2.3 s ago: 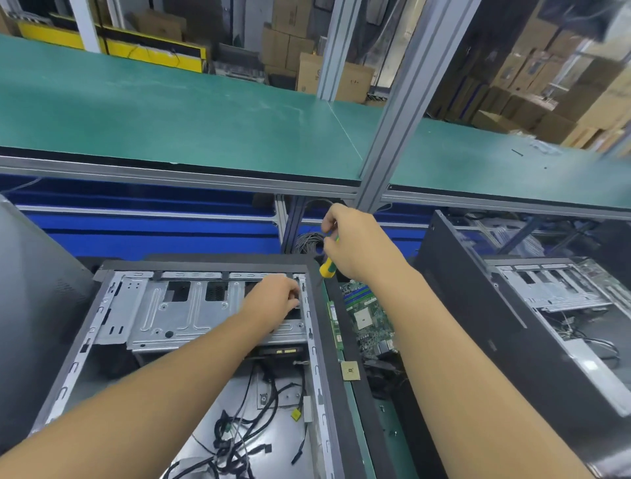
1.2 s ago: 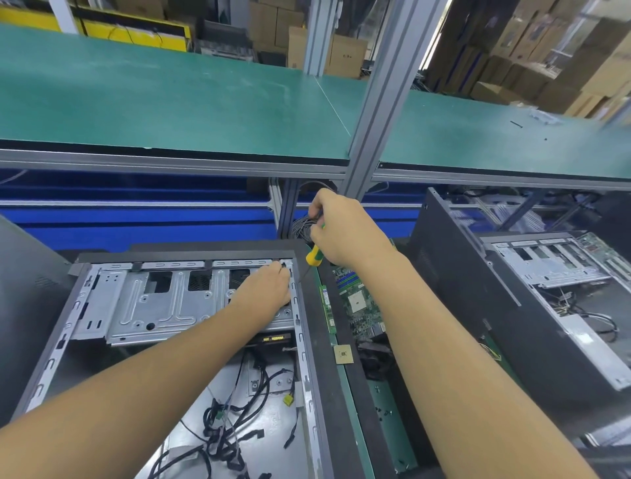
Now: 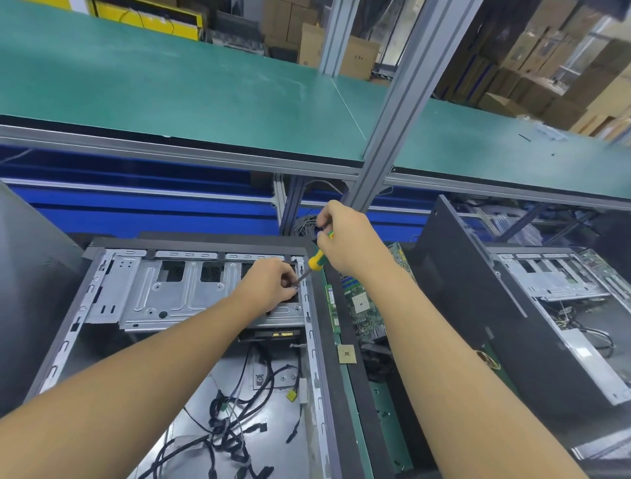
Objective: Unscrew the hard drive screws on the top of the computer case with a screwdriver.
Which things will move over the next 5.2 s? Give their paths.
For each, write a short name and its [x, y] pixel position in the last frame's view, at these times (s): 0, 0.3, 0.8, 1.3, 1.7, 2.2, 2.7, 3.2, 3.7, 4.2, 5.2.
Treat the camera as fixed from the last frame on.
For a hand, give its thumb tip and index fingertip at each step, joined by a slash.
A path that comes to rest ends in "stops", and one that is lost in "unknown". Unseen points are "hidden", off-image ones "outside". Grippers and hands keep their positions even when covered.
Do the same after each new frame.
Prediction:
green and yellow screwdriver: [317, 261] [316, 262] [311, 260] [310, 259] [308, 262] [311, 263] [311, 261] [310, 260] [307, 260] [324, 243] [423, 308]
left hand: [296, 290]/[295, 286] [295, 291]/[295, 288] [291, 287]/[295, 285] [291, 288]/[295, 287] [292, 287]/[296, 285] [292, 287]/[296, 286] [293, 287]/[297, 287] [293, 286]/[296, 286] [293, 285]/[287, 289] [285, 280]/[283, 279] [399, 303]/[412, 319]
right hand: [326, 230]/[321, 227] [322, 231]/[320, 225] [298, 215]/[320, 214] [298, 228]/[318, 218] [298, 233]/[313, 219] [298, 222]/[317, 212] [303, 224]/[320, 214] [302, 220]/[320, 213] [311, 239]/[301, 228] [323, 215]/[330, 204] [404, 307]/[405, 306]

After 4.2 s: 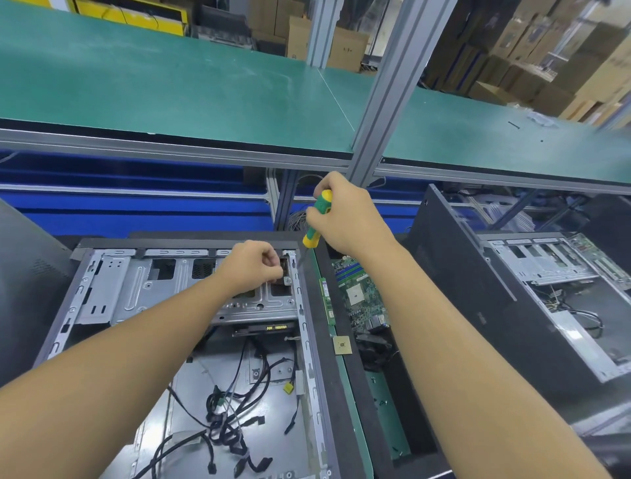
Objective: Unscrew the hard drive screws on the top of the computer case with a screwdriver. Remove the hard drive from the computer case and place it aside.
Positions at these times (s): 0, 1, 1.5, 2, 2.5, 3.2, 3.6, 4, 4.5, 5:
green and yellow screwdriver: [313, 235] [429, 300] [412, 319] [397, 336] [317, 364] hidden hidden hidden hidden hidden
hard drive with green circuit board: [266, 326] [266, 326] [266, 326] [266, 326] [266, 326] [268, 326] [268, 329] [263, 338] [247, 364] [213, 383]
left hand: [277, 273]/[275, 273] [391, 292]/[403, 306] [394, 346]/[388, 363] [352, 296]/[365, 296] [242, 332]/[255, 340] [250, 327]/[241, 333] [253, 328]/[246, 333] [256, 331]/[242, 333] [255, 341]/[249, 344] [201, 397]/[217, 381]
right hand: [310, 206]/[317, 196] [395, 295]/[395, 295] [410, 378]/[399, 378] [374, 322]/[366, 303] [317, 395]/[307, 374] [328, 347]/[321, 341] [248, 356]/[240, 356] [271, 331]/[256, 336] [250, 375]/[251, 367] [228, 408]/[234, 378]

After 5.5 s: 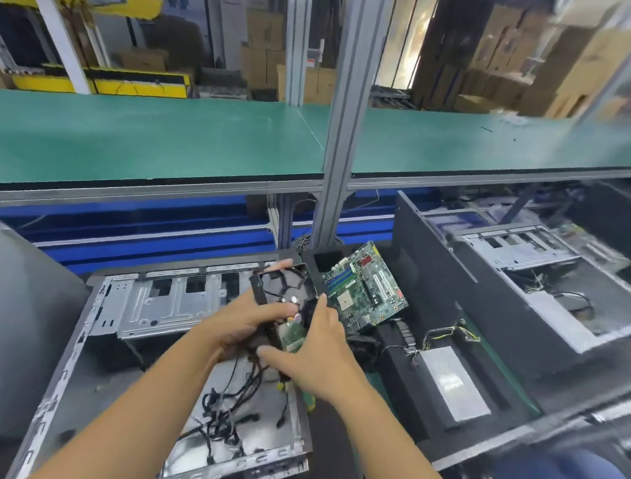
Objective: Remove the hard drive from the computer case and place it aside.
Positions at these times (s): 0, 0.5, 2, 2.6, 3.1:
hard drive with green circuit board: [286, 301] [419, 345] [468, 374] [453, 369] [453, 369]
open metal computer case: [177, 367] [177, 367] [177, 367] [177, 367] [197, 380]
left hand: [298, 313]/[299, 279] [421, 339]/[425, 339] [392, 343]/[381, 335] [202, 347]/[215, 335] [63, 431]/[76, 406]
right hand: [259, 346]/[318, 289] [404, 370]/[440, 336] [404, 360]/[423, 332] [269, 352]/[277, 323] [281, 381]/[279, 333]

